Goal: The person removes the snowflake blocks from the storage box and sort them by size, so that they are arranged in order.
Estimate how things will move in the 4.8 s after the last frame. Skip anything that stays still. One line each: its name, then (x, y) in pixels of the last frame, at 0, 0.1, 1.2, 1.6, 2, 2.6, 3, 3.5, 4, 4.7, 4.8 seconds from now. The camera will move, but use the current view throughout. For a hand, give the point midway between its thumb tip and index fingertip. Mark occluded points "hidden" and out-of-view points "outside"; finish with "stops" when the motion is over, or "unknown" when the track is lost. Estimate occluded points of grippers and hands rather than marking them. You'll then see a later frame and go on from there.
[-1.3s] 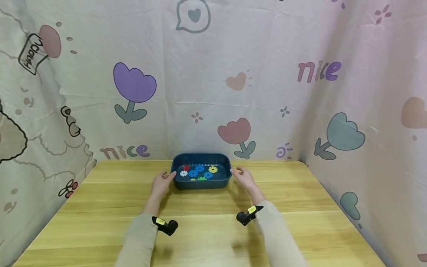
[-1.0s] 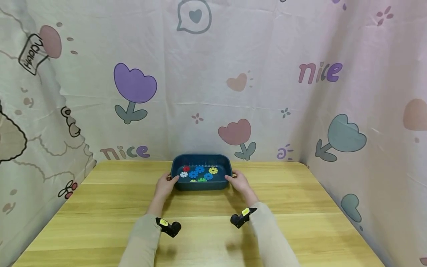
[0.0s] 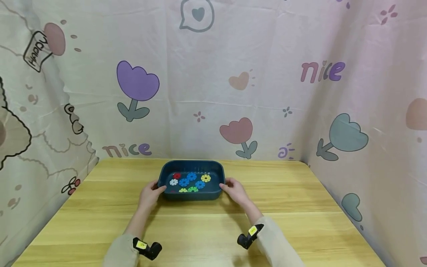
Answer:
dark teal storage box: (191, 180) (191, 182) (182, 203) (180, 211) (177, 216) stops
blue snowflake block: (184, 182) (184, 182) (184, 182) (184, 182) (184, 182) (184, 182) (184, 182) (184, 182) (184, 182) (169, 220) (170, 219)
left hand: (157, 186) (156, 187) (144, 207) (140, 214) (138, 220) stops
right hand: (218, 184) (217, 184) (213, 205) (211, 213) (210, 218) (214, 202) (190, 198) (164, 210) (164, 217) stops

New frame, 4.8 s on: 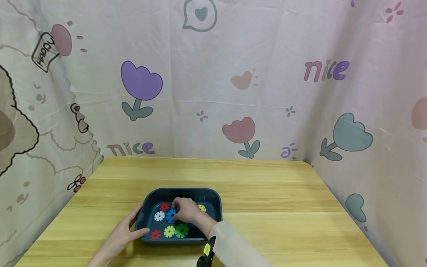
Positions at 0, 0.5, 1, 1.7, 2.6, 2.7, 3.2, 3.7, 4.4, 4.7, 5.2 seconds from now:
blue snowflake block: (171, 216) (174, 210) (197, 192) (235, 197) (231, 208) stops
right hand: (166, 217) (168, 208) (193, 190) (232, 197) (228, 206) (228, 205) (231, 198) (215, 189) (178, 209) (174, 223) (175, 231)

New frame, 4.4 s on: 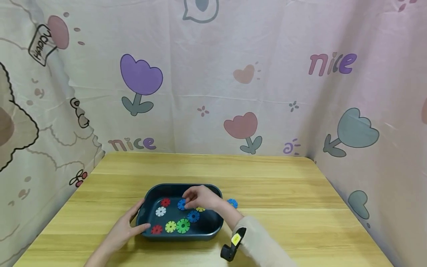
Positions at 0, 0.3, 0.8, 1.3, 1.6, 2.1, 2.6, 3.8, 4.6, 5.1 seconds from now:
green snowflake block: (183, 225) (183, 225) (183, 225) (183, 223) (184, 220) (195, 201) (226, 191) (244, 204) stops
right hand: (179, 204) (175, 218) (176, 226) (178, 224) (178, 219) (190, 199) (222, 189) (241, 202) (238, 195) (205, 187)

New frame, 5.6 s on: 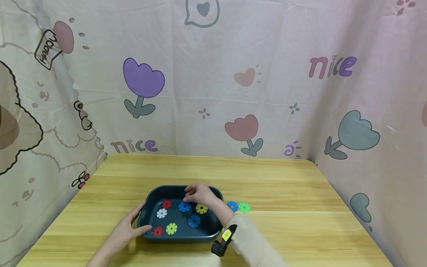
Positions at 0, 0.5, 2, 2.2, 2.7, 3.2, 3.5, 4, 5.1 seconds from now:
blue snowflake block: (184, 207) (184, 208) (191, 199) (201, 194) (234, 185) (257, 197) (258, 204) (257, 207) (257, 207)
right hand: (179, 197) (177, 207) (189, 199) (198, 193) (232, 185) (255, 196) (256, 202) (255, 205) (231, 186)

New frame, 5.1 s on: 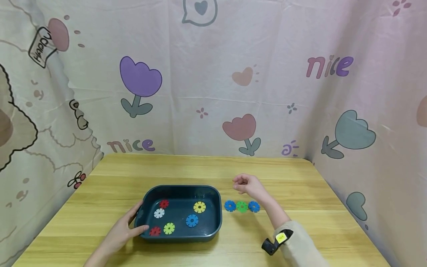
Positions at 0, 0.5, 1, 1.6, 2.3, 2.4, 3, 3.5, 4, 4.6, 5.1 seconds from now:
yellow snowflake block: (199, 207) (199, 207) (199, 207) (196, 209) (194, 210) (194, 210) (191, 209) (194, 197) (219, 186) (257, 193) (267, 205)
right hand: (229, 186) (201, 189) (190, 201) (191, 207) (188, 213) (188, 213) (186, 208) (190, 195) (216, 184) (255, 191) (266, 205)

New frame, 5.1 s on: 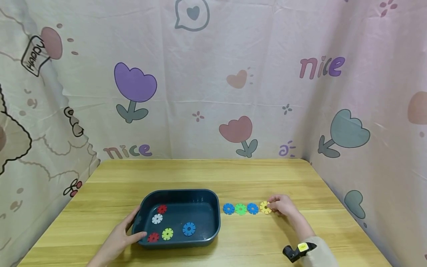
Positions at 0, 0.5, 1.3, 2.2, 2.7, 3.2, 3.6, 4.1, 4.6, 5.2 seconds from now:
blue snowflake block: (189, 229) (189, 229) (189, 229) (189, 229) (189, 229) (189, 229) (189, 229) (188, 229) (188, 229) (188, 220)
right hand: (265, 207) (264, 208) (267, 205) (239, 189) (210, 194) (186, 212) (181, 224) (182, 230) (183, 230) (183, 219)

